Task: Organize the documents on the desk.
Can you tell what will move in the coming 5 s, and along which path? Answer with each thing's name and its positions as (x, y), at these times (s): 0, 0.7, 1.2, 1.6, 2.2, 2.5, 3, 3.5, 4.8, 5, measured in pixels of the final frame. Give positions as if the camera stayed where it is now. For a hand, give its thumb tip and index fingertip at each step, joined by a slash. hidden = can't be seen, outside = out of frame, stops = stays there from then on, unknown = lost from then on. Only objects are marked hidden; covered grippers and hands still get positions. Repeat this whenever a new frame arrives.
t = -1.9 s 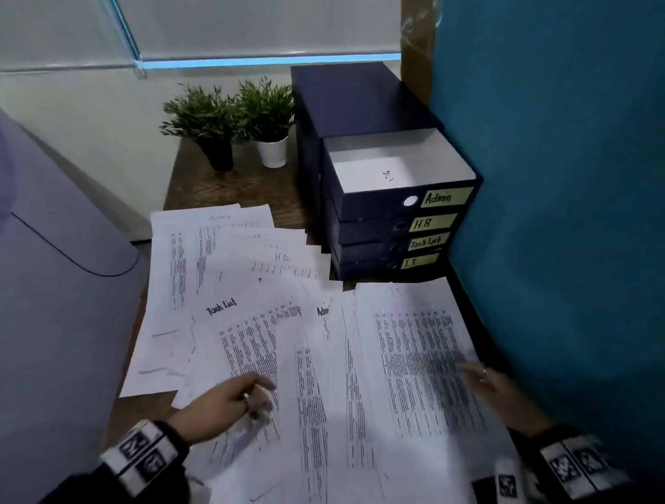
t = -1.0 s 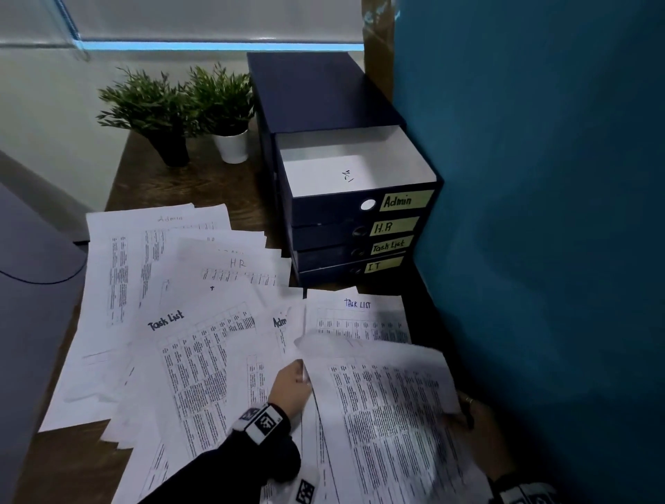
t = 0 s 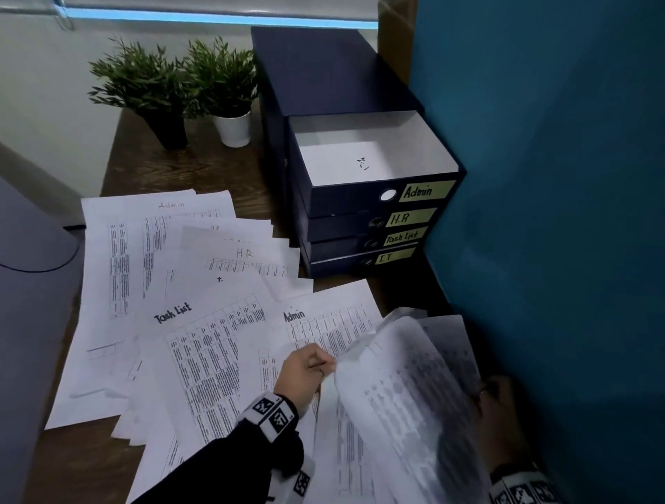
stack of IT documents: (416, 416) (401, 420) (380, 418) (355, 391) (260, 354) (353, 373) (358, 390) (357, 396) (347, 384) (348, 385)
pile of mixed loose documents: (223, 348) (209, 357) (199, 355) (141, 343) (141, 343) (188, 339) (182, 335) (193, 331) (203, 334) (197, 337)
left hand: (331, 370)/(330, 367) (321, 354)/(334, 356) (282, 373)/(291, 380) (116, 321)/(87, 270) (138, 291)/(160, 291) (192, 341)/(161, 304) (191, 332)/(200, 324) (269, 350)/(273, 335) (219, 307)/(208, 289) (239, 322)/(238, 321)
right hand: (473, 402)/(470, 398) (413, 381)/(421, 377) (412, 380)/(422, 374) (396, 345)/(399, 350) (311, 307)/(312, 287) (396, 349)/(392, 337) (398, 350)/(386, 346) (380, 355)/(380, 356) (373, 359)/(385, 340) (373, 359)/(384, 340)

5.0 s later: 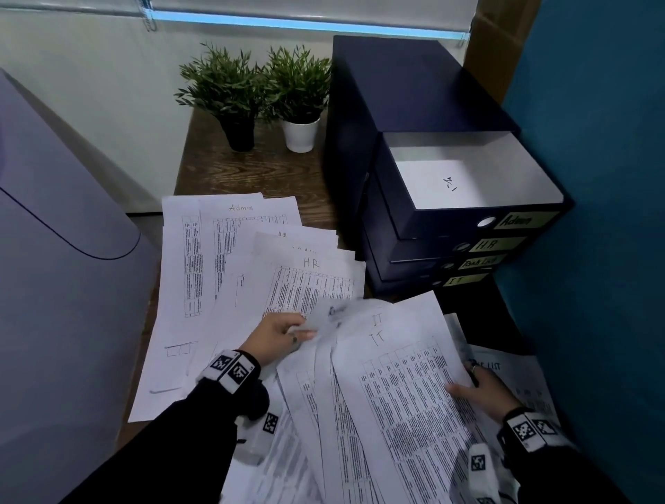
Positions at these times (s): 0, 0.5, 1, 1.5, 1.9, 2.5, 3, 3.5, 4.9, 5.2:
stack of IT documents: (410, 410) (407, 407) (407, 403) (408, 402) (408, 400) (407, 397) (408, 395) (406, 394) (404, 369) (327, 288)
pile of mixed loose documents: (275, 348) (276, 346) (274, 344) (273, 340) (274, 336) (275, 333) (276, 330) (276, 331) (308, 458) (308, 458)
left hand: (314, 336)/(316, 337) (276, 324)/(249, 291) (281, 310)/(292, 299) (273, 312)/(250, 288) (283, 322)/(274, 305) (283, 318)/(279, 313) (277, 318)/(280, 286) (279, 315)/(279, 281) (163, 231)/(169, 220) (65, 158)/(77, 140)
right hand: (440, 387)/(447, 366) (436, 385)/(449, 365) (440, 386)/(450, 368) (441, 386)/(451, 369) (442, 384)/(446, 373) (442, 387)/(448, 373) (436, 383)/(445, 375) (441, 385)/(447, 374) (447, 349)/(443, 331) (380, 251)/(383, 242)

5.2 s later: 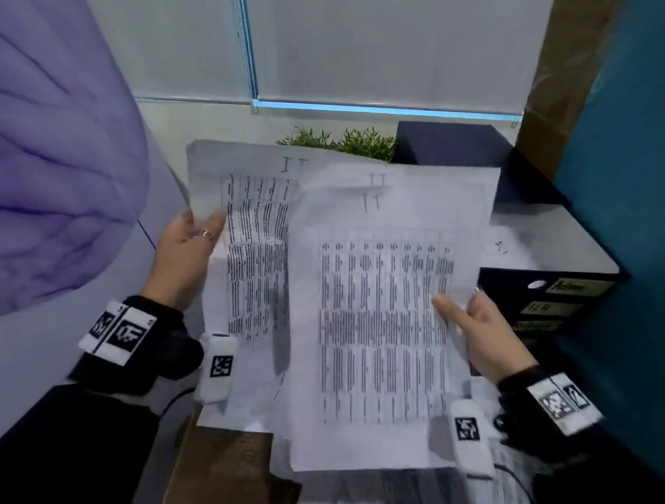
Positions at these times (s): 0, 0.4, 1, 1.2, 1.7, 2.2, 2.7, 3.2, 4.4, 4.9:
stack of IT documents: (384, 324) (330, 312) (388, 404) (388, 405) (388, 404) (385, 399) (388, 398) (386, 394) (387, 399) (389, 402)
pile of mixed loose documents: (364, 486) (364, 486) (305, 338) (303, 338) (309, 334) (307, 334) (308, 328) (309, 329) (302, 338) (306, 349)
left hand: (222, 208)/(231, 197) (242, 222)/(271, 229) (312, 323)/(313, 315) (324, 322)/(328, 320) (336, 325)/(339, 329) (331, 317)/(325, 313) (336, 325)/(342, 293) (335, 327)/(343, 328) (271, 316)/(244, 300) (296, 319)/(299, 315)
right hand: (435, 295)/(436, 292) (376, 280)/(387, 259) (429, 390)/(433, 386) (426, 388)/(432, 385) (423, 389)/(425, 384) (422, 385)/(432, 381) (423, 386)/(435, 383) (426, 383)/(436, 380) (423, 386)/(436, 384) (422, 389)/(420, 385)

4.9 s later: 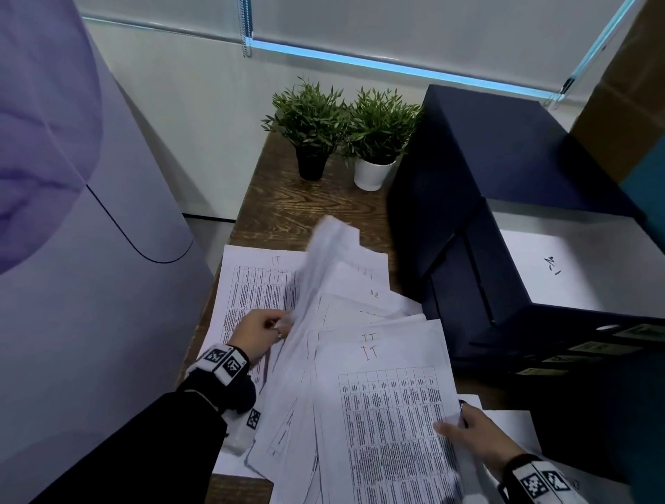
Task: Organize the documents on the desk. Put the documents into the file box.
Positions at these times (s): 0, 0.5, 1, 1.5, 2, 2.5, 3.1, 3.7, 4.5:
stack of IT documents: (393, 436) (392, 435) (392, 432) (392, 428) (393, 428) (395, 369) (364, 240) (360, 309) (354, 220)
pile of mixed loose documents: (296, 358) (292, 363) (294, 370) (296, 361) (298, 361) (312, 398) outside outside (332, 350)
left hand: (287, 329)/(290, 322) (252, 325)/(219, 303) (278, 337)/(288, 329) (269, 314)/(260, 305) (266, 317)/(279, 291) (168, 199)/(180, 156) (297, 263)/(108, 75) (270, 234)/(291, 248) (328, 316)/(331, 307)
right hand: (434, 426)/(432, 420) (424, 424)/(431, 418) (436, 426)/(431, 419) (430, 429)/(426, 411) (435, 424)/(431, 415) (464, 364)/(456, 354) (494, 271)/(575, 212) (420, 285)/(413, 295) (365, 244)/(355, 242)

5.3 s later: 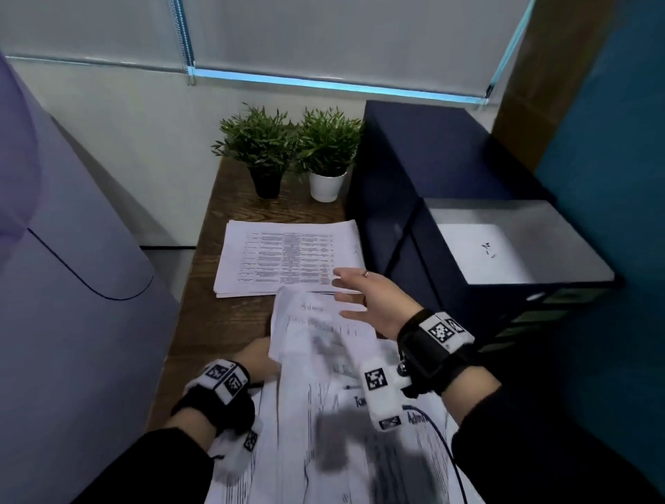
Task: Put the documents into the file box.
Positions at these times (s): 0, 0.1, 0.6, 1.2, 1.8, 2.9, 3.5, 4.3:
pile of mixed loose documents: (327, 416) (330, 436) outside outside outside outside outside (331, 497)
left hand: (287, 367)/(285, 356) (279, 355)/(264, 329) (376, 467)/(385, 449) outside/(452, 450) (412, 470)/(404, 419) (385, 466)/(370, 442) (328, 409)/(340, 388) (327, 451)/(333, 431)
right hand: (340, 271)/(331, 271) (373, 300)/(361, 299) outside/(510, 501) (517, 500)/(547, 450) (554, 492)/outside (521, 486)/(522, 469) (538, 450)/(524, 437) (499, 480)/(492, 458)

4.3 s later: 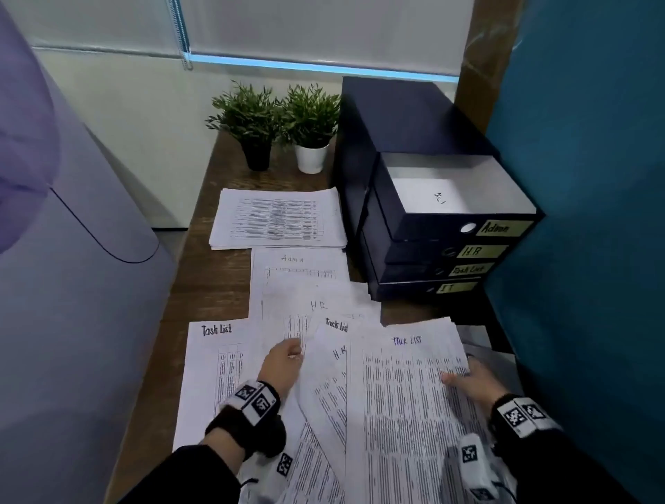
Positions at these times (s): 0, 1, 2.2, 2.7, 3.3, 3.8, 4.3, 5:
stack of Task List documents: (407, 416) (397, 402) (321, 372) (195, 284) (244, 296) (342, 146) (300, 231) (275, 258)
pile of mixed loose documents: (296, 374) (289, 431) (289, 431) (289, 431) (289, 431) (317, 352) (318, 358) (298, 390)
left hand: (300, 359)/(306, 346) (267, 274)/(275, 272) (148, 292)/(157, 294) outside/(58, 161) (220, 306)/(217, 292) (256, 287)/(237, 283) (292, 339)/(290, 314) (271, 377)/(273, 366)
right hand: (440, 378)/(437, 366) (426, 352)/(426, 343) (362, 311)/(359, 298) (288, 210)/(283, 192) (278, 287)/(285, 273) (365, 165)/(364, 167) (323, 242)/(317, 237) (290, 289)/(292, 284)

